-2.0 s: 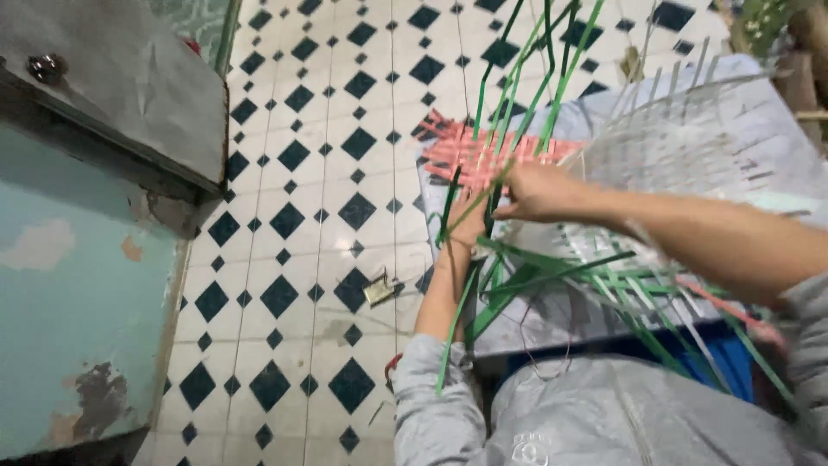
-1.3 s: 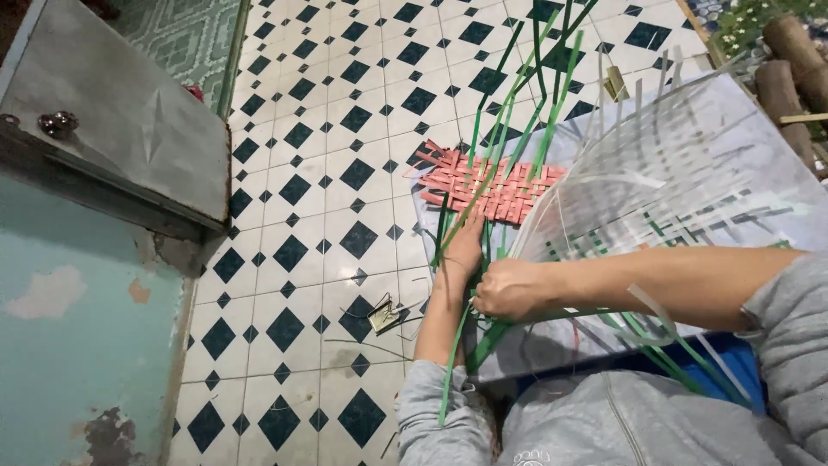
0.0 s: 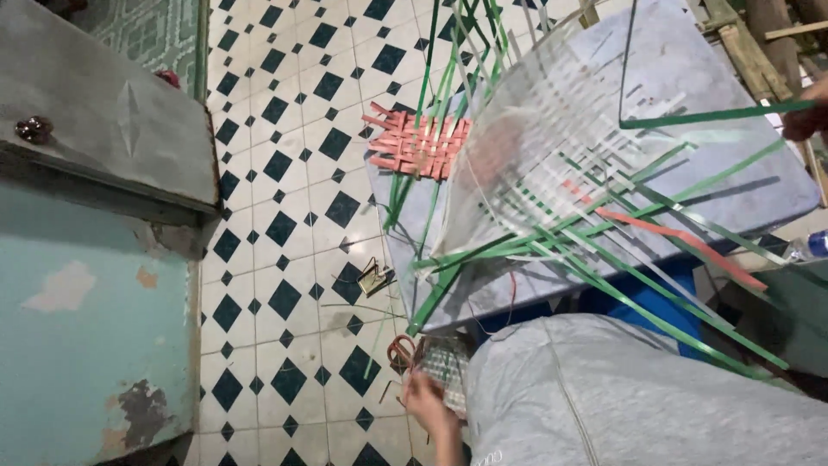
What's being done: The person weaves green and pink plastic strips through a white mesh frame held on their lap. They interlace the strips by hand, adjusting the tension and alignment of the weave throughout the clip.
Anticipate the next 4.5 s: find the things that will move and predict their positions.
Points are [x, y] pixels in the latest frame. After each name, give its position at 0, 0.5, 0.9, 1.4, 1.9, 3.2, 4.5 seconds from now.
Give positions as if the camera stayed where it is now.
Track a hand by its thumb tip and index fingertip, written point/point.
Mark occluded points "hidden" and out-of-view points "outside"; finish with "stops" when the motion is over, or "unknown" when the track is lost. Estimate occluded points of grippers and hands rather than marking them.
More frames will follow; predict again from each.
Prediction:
dark green plastic strip: [686, 119] [706, 280] [664, 291] [557, 261] [571, 225] [563, 229] [618, 201]
white woven mesh with green and pink strips: [543, 175] [543, 175] [543, 175] [543, 175] [543, 175] [543, 175] [561, 158]
left hand: [418, 374]/[424, 372] [618, 336]/[600, 255] [557, 317]/[578, 265] [532, 264]/[539, 242] [545, 244]/[564, 231] [579, 273]/[574, 234] [589, 257]/[568, 203]
right hand: [782, 127]/[753, 124] [773, 268]/[735, 260] [757, 278]/[710, 273] [721, 337]/[675, 308] [826, 329]/[816, 242] [764, 193]/[752, 173] [644, 238]/[605, 184]

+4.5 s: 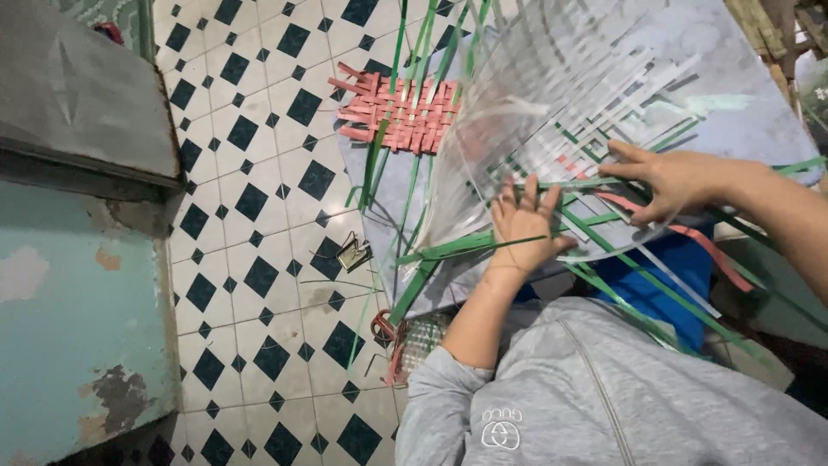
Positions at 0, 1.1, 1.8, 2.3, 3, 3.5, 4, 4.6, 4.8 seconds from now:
dark green plastic strip: [608, 184] [605, 176] [606, 172] [608, 171] [605, 172] [637, 133] [675, 100] [589, 137] [584, 140]
white woven mesh with green and pink strips: [550, 136] [546, 129] [544, 125] [537, 130] [541, 128] [539, 125] [583, 142] [575, 137] [576, 136]
left hand: [575, 242]/[555, 185] [555, 222]/[535, 175] [572, 229]/[545, 184] [581, 207]/[547, 178] [582, 203]/[550, 176] [585, 205]/[547, 180] [606, 231]/[574, 199] stops
right hand: [634, 226]/[596, 165] [640, 208]/[600, 158] [647, 185]/[608, 160] [635, 179]/[611, 159] [638, 171]/[607, 146] [688, 106]/[678, 102] [684, 104]/[679, 104] [584, 166]/[580, 163] [595, 201]/[583, 194]

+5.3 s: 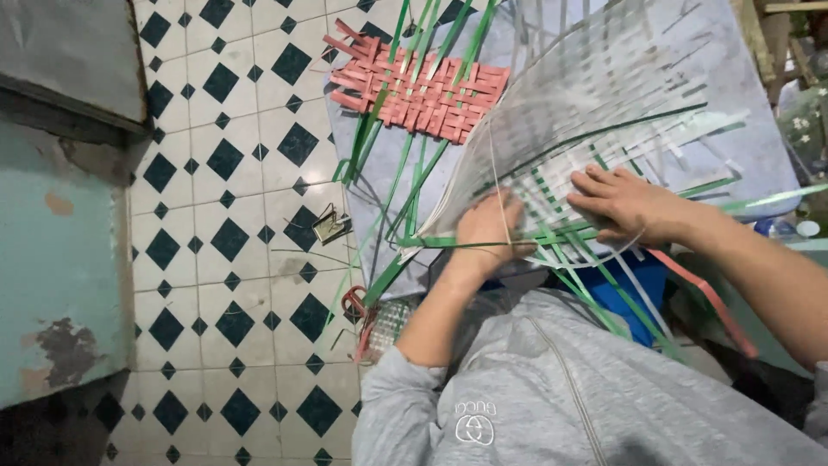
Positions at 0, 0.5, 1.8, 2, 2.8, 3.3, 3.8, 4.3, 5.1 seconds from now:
dark green plastic strip: [582, 136] [586, 139] [535, 297] [526, 326] [601, 214] [600, 178] [603, 178] [603, 181] [571, 218]
left hand: [538, 249]/[524, 212] [517, 248]/[514, 224] [508, 267]/[506, 265] [488, 302]/[506, 283] [531, 228]/[544, 216] [573, 225]/[564, 201] [578, 225]/[562, 199] [590, 228]/[570, 199] [603, 223]/[568, 203]
right hand: [598, 239]/[568, 198] [595, 233]/[567, 201] [592, 234]/[567, 195] [587, 236]/[564, 196] [591, 235]/[567, 195] [610, 223]/[593, 201] [712, 245]/[674, 201] [710, 202]/[704, 194] [692, 191]/[651, 171]

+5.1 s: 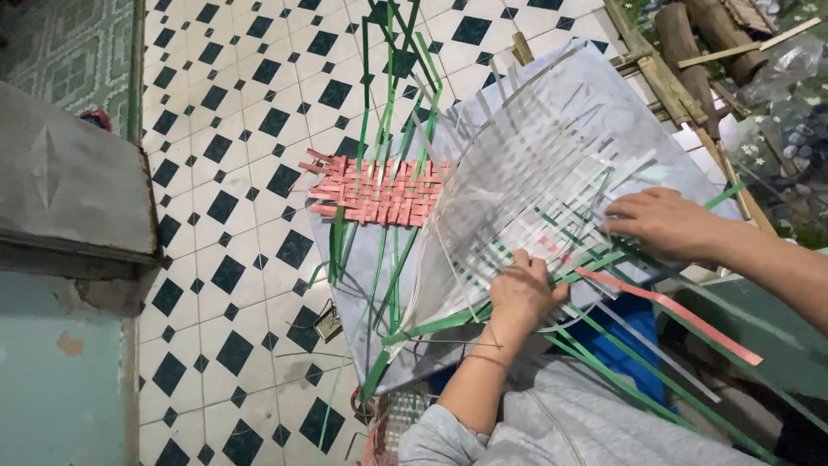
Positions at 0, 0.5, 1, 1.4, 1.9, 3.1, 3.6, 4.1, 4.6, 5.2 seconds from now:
white woven mesh with green and pink strips: [524, 201] [524, 201] [520, 197] [513, 198] [515, 209] [514, 205] [513, 219] [538, 231] [545, 232] [567, 246]
left hand: [569, 285]/[535, 270] [567, 287]/[531, 264] [566, 280]/[535, 247] [575, 274]/[536, 243] [573, 266]/[537, 240] [568, 268]/[538, 244] [568, 270]/[543, 245] [535, 242]/[540, 227] [567, 265]/[556, 225] [566, 279]/[552, 240]
right hand: [646, 240]/[604, 228] [619, 229]/[559, 217] [597, 212]/[558, 214] [600, 212]/[554, 213] [604, 216]/[554, 213] [461, 171]/[446, 152] [479, 157]/[483, 166] [530, 212]/[537, 187] [553, 247]/[547, 219] [591, 287]/[584, 266]

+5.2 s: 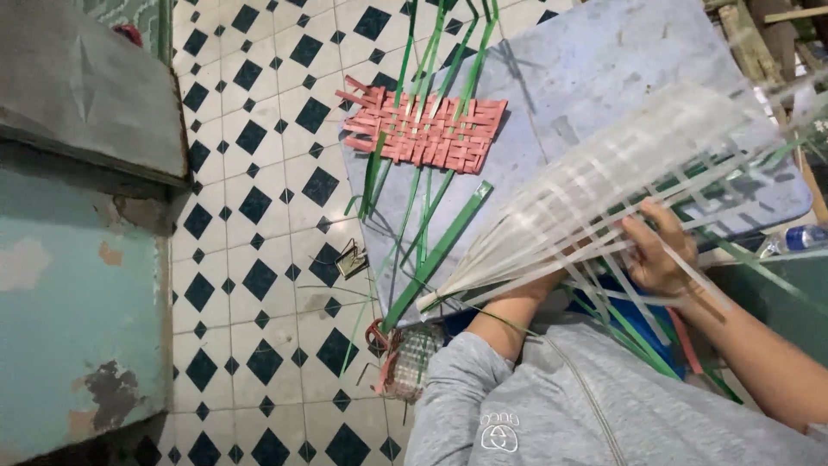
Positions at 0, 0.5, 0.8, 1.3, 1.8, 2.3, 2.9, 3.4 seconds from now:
dark green plastic strip: hidden hidden [573, 232] [573, 234] [574, 235] [581, 225] [598, 219] [587, 156]
white woven mesh with green and pink strips: [608, 201] [581, 171] [560, 162] [549, 167] [567, 153] stops
left hand: [598, 237]/[591, 194] [620, 240]/[602, 200] [611, 238]/[590, 192] [609, 242]/[587, 191] [611, 238]/[586, 194] [612, 238]/[589, 198] [617, 239]/[595, 204] [547, 205]/[557, 190]
right hand: [628, 243]/[625, 220] [582, 158]/[572, 127] [550, 136]/[528, 89] [577, 128]/[578, 104] [589, 100]/[595, 81] [610, 74]/[641, 21] [725, 214]/[706, 182] [751, 340]/[728, 307]

